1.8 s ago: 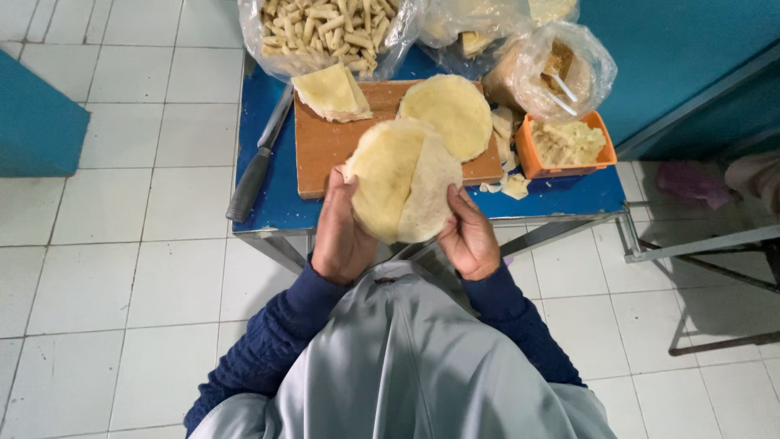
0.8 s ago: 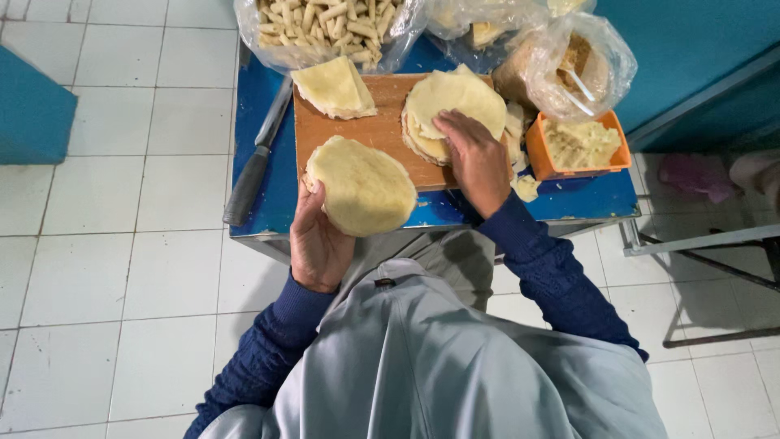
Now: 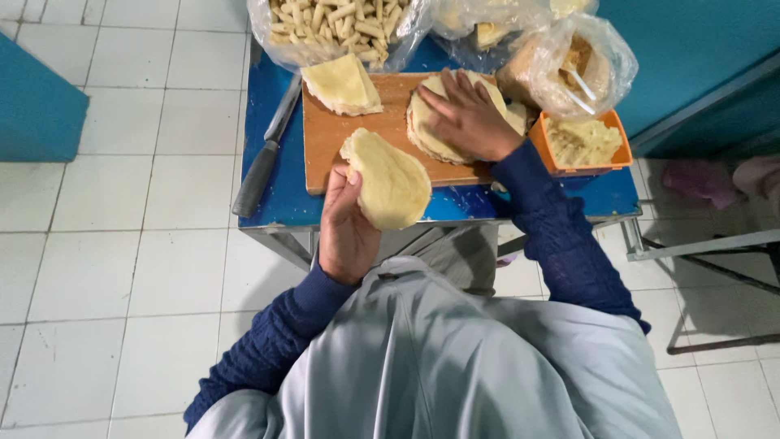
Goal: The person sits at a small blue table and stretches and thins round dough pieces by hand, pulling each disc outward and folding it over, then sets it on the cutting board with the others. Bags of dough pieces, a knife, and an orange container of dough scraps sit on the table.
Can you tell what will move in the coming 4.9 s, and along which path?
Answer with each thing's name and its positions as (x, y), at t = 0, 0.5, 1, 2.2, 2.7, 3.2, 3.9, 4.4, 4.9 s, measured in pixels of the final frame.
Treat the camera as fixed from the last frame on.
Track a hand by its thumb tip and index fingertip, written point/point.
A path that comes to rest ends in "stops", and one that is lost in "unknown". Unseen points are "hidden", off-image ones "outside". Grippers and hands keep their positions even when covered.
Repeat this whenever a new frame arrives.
bunch of thin round dough wrappers: (388, 179) (408, 177) (405, 179) (370, 171) (369, 180) (397, 177) (411, 187) (398, 179) (397, 181)
thin round dough wrapper: hidden hidden (432, 183) (528, 188) (459, 108) stops
left hand: (356, 178)/(357, 176) (402, 185)/(398, 190) (394, 186)/(401, 180) (315, 164)/(340, 145) (327, 171)/(346, 149) (377, 173)/(380, 177) (419, 203)/(413, 202) (371, 183)/(378, 179) (360, 176)/(370, 173)
right hand: (410, 116)/(407, 72) (417, 190)/(422, 182) (445, 184)/(439, 184) (575, 175)/(565, 162) (457, 145)/(441, 125) (432, 172)/(434, 150) (432, 195)/(433, 193) (471, 180)/(447, 167) (469, 187)/(449, 172)

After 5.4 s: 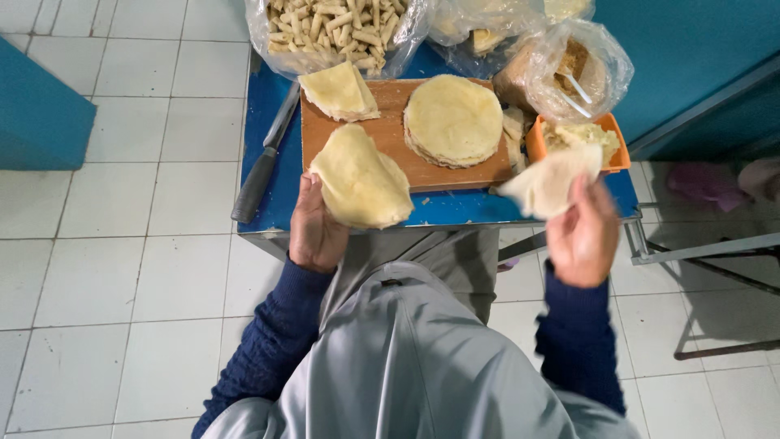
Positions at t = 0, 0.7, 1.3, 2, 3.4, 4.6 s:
bunch of thin round dough wrappers: (361, 178) (382, 186) (403, 184) (407, 198) (386, 193) (323, 177)
thin round dough wrapper: (551, 182) (455, 115) (454, 117) (454, 117) (454, 117) hidden
thin round dough wrapper: hidden hidden hidden hidden (453, 193) (456, 117)
left hand: (315, 174)/(333, 160) (343, 171)/(356, 155) (393, 174)/(401, 170) (415, 199)/(403, 189) (352, 173)/(368, 160) (275, 164)/(300, 143)
right hand: (580, 177)/(569, 158) (445, 154)/(437, 128) (426, 181)/(415, 182) (427, 192)/(423, 197) (492, 186)/(470, 174) (452, 147)/(438, 121)

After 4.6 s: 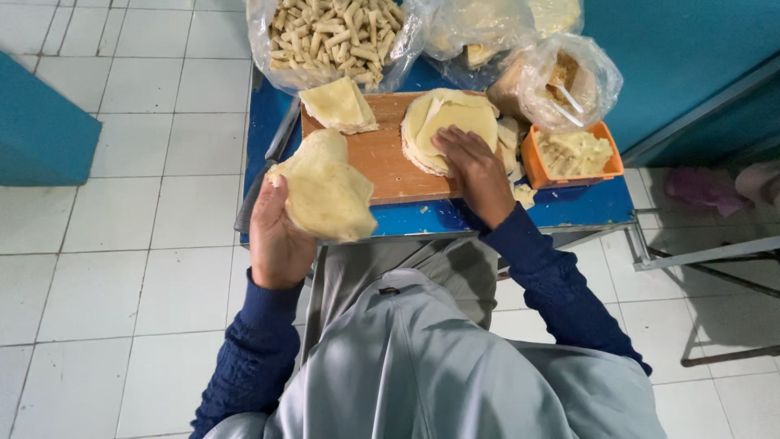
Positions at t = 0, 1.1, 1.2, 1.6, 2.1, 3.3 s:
bunch of thin round dough wrappers: (323, 188) (376, 190) (384, 183) (402, 187) (364, 188) (411, 197)
thin round dough wrapper: hidden hidden hidden hidden (524, 145) (450, 127)
left hand: (277, 176)/(301, 156) (335, 181)/(355, 163) (349, 179)/(362, 166) (388, 187)/(389, 189) (329, 183)/(341, 171) (407, 198)/(412, 200)
right hand: (449, 157)/(435, 132) (418, 126)/(416, 109) (409, 152)/(414, 140) (419, 190)/(422, 183) (548, 128)/(545, 122) (424, 206)/(435, 195)

